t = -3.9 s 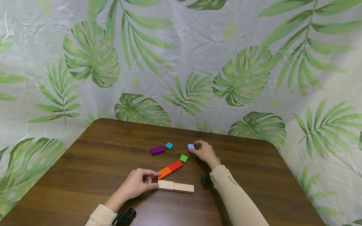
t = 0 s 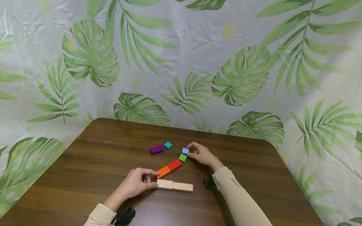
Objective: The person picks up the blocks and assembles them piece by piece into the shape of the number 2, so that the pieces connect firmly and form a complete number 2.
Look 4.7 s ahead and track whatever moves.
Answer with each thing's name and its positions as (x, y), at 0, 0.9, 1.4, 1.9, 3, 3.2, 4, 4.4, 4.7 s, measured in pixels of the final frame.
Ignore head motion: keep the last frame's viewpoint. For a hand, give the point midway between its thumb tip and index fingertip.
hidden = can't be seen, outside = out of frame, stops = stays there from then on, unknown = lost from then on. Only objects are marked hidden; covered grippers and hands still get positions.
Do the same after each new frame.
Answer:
right hand: (189, 151) (188, 151) (188, 151) (188, 151) (188, 151) (188, 151) (195, 147) (206, 149) (212, 153)

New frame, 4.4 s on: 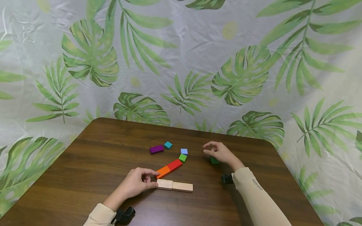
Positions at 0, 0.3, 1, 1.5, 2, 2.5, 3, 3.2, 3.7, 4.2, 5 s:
dark green square block: (214, 160) (214, 160) (215, 160) (215, 160) (215, 160) (213, 155) (202, 148) (197, 146) (190, 144) stops
right hand: (206, 149) (212, 153) (217, 157) (217, 159) (217, 159) (215, 155) (203, 148) (199, 146) (192, 144) stops

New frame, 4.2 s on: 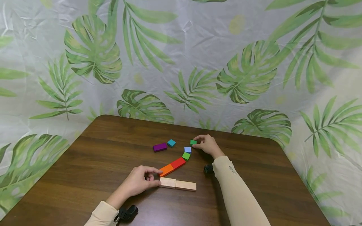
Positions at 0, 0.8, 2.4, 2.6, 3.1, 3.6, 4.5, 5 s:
dark green square block: (193, 143) (192, 142) (185, 143) stops

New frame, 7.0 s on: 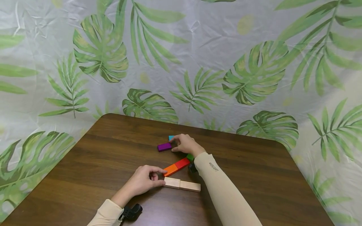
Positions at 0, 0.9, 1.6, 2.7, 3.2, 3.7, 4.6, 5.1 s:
purple rectangular block: (165, 147) (172, 145) (174, 144) (176, 143) (176, 143) (177, 142) (173, 143) (173, 143)
right hand: (173, 146) (179, 143) (180, 142) (183, 141) (182, 141) (182, 141) (176, 139) (172, 140)

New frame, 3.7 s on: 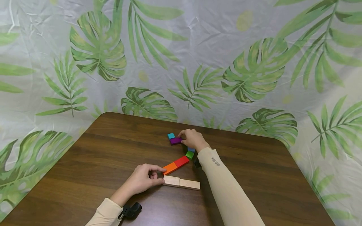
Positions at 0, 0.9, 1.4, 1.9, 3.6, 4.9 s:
teal square block: (171, 136) (171, 136) (167, 138) (165, 140) (166, 145) hidden
right hand: (182, 139) (175, 137) (171, 138) (168, 140) (169, 144) unknown

